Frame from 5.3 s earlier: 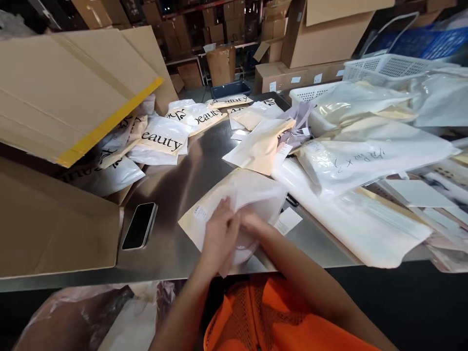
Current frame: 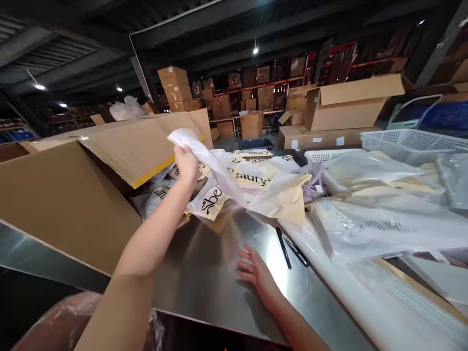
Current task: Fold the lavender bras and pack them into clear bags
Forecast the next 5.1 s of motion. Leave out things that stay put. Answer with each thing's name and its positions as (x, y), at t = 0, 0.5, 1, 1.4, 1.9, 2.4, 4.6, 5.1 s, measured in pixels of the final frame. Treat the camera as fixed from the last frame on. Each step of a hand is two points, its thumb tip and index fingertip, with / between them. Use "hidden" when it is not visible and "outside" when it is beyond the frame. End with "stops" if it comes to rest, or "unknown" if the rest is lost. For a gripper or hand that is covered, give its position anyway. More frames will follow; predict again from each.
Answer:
frosted bag with barcode label: (218, 217) (230, 267) (231, 274) (241, 269) (231, 272) (232, 270) (109, 334) (109, 334)
lavender bra: hidden hidden hidden hidden hidden hidden (232, 253) (217, 231)
right hand: (255, 249)/(244, 248) (270, 292)/(271, 277) (271, 342)/outside (306, 296)/(324, 335) (246, 303)/(244, 311) (280, 329)/(274, 326) (231, 233)/(244, 232) (240, 222)/(246, 220)

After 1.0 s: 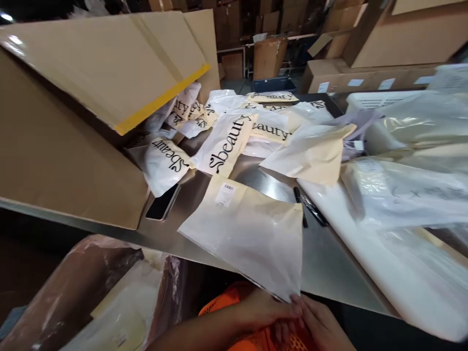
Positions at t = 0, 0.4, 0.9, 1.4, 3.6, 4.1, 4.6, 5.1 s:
frosted bag with barcode label: (247, 234) (257, 229) (245, 230) (249, 230) (123, 293) stops
lavender bra: hidden hidden hidden hidden (266, 228) (243, 199) (264, 234) (252, 245)
left hand: (302, 302)/(299, 320) (208, 248)/(203, 264) (239, 263)/(240, 276) (253, 276)/(251, 268) (276, 308)/(281, 262) (224, 234)/(189, 221) (225, 230)/(231, 227) (237, 233)/(249, 231)
right hand: (289, 294)/(294, 324) (331, 260)/(343, 291) (262, 259)/(259, 265) (302, 289)/(298, 288) (264, 202)/(286, 203) (282, 190)/(293, 187) (321, 210)/(301, 191) (255, 254)/(247, 229)

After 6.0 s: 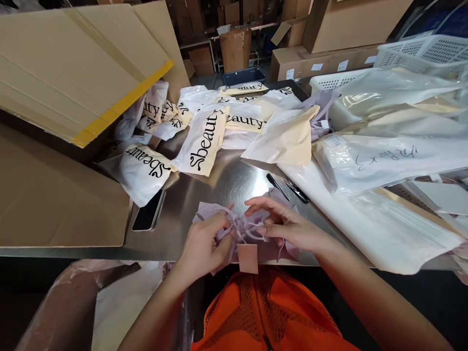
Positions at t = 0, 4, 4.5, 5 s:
lavender bra: (245, 232) hidden (245, 222) (246, 226)

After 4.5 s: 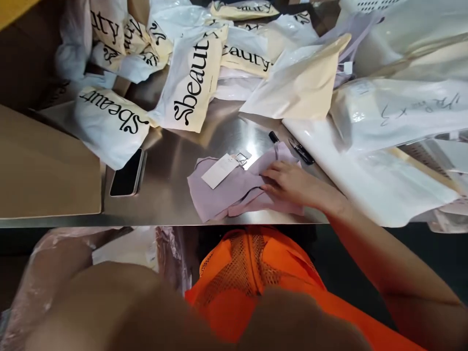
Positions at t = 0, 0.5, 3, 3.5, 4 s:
lavender bra: (244, 185) (249, 189) (234, 174) (239, 185) (246, 201)
frosted bag with cream band: (298, 83) (298, 83) (302, 87) (281, 66) (235, 21)
right hand: (263, 186)/(263, 179) (226, 152)/(222, 147) (244, 195)/(242, 188) unknown

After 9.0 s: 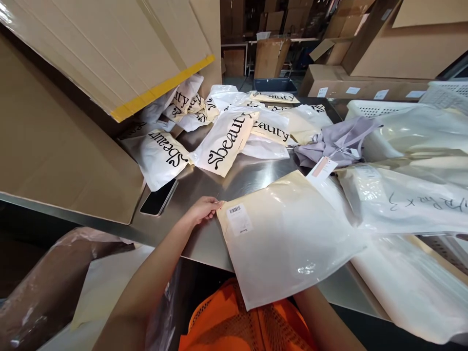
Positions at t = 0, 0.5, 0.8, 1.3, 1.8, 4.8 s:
frosted bag with cream band: (285, 239) (287, 239) (281, 217) (268, 210) (250, 215) hidden
left hand: (226, 202)/(218, 209) (256, 242)/(252, 212) (262, 252)/(276, 231) (230, 237)/(250, 225) (303, 278)/(297, 299) unknown

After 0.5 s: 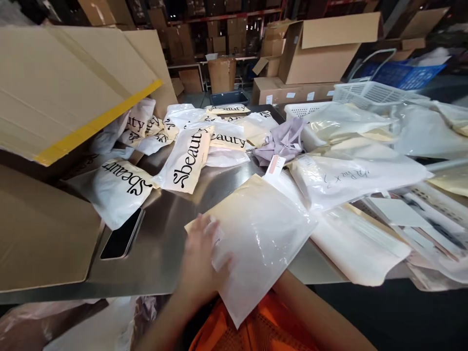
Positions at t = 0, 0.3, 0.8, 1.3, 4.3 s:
frosted bag with cream band: (252, 239) (245, 219) (234, 216) (220, 224) hidden
left hand: (227, 250)/(219, 222) (234, 259)/(243, 234) (203, 253)/(221, 235) (270, 271)/(272, 293) unknown

